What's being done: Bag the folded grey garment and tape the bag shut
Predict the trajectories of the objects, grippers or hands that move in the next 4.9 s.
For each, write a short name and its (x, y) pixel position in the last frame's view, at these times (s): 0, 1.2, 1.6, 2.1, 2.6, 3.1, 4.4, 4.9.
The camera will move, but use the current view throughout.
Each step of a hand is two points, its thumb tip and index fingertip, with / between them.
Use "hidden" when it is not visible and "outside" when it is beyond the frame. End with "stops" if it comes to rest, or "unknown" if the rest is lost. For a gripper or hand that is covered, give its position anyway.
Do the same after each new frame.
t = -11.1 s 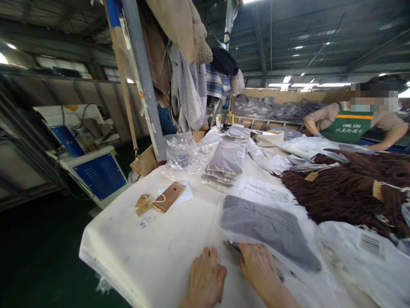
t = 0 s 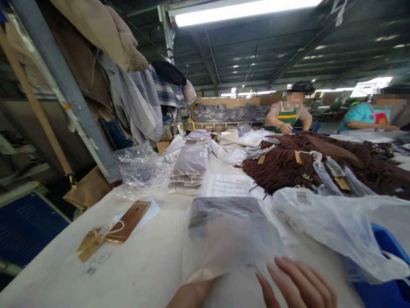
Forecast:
folded grey garment: hidden (233, 221) (232, 221) (233, 226) (233, 226) (233, 226) (233, 226) (234, 247)
translucent plastic packing bag: hidden (236, 255) (235, 257) (235, 255) (235, 253) (235, 256) (235, 256) (235, 269)

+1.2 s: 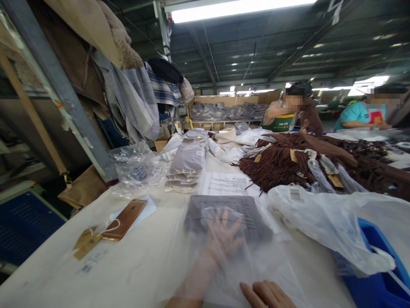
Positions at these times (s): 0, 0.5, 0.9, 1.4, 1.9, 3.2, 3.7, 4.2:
folded grey garment: (227, 219) (226, 219) (227, 224) (227, 224) (227, 224) (227, 224) (228, 244) (227, 254)
translucent plastic packing bag: (231, 252) (229, 254) (229, 252) (229, 250) (229, 253) (228, 253) (229, 266) (226, 266)
left hand: (243, 240)/(240, 219) (239, 253)/(235, 229) unknown

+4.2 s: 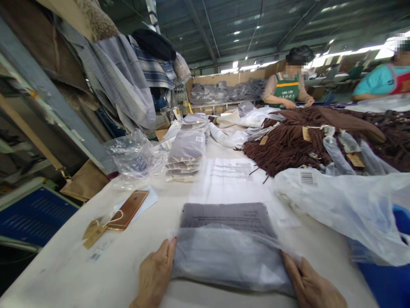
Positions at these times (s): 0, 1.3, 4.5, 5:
translucent plastic packing bag: (229, 252) (226, 250) (229, 241) (232, 248)
left hand: (159, 253)/(170, 245) (225, 250)/(228, 224) (223, 243)/(228, 224) (214, 233)/(208, 232)
right hand: (288, 269)/(281, 260) (271, 248)/(267, 244) (289, 236)/(287, 243) (288, 236)/(284, 240)

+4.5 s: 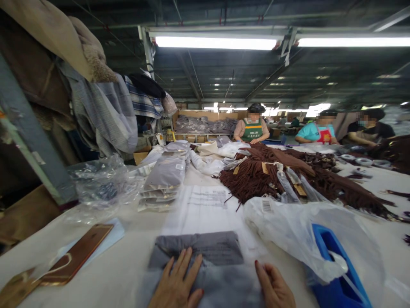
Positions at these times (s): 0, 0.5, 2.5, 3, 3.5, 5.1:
folded grey garment: (200, 269) (205, 277) hidden (194, 271) (196, 275) (194, 275)
translucent plastic packing bag: (202, 275) (205, 284) hidden (199, 277) (200, 281) (193, 280)
strip of clear tape: hidden hidden outside outside (258, 302) (210, 260)
left hand: (195, 279)/(202, 255) (187, 268)/(181, 267) unknown
right hand: (256, 261)/(256, 270) (255, 262)/(254, 267) outside outside outside (220, 280)/(218, 259)

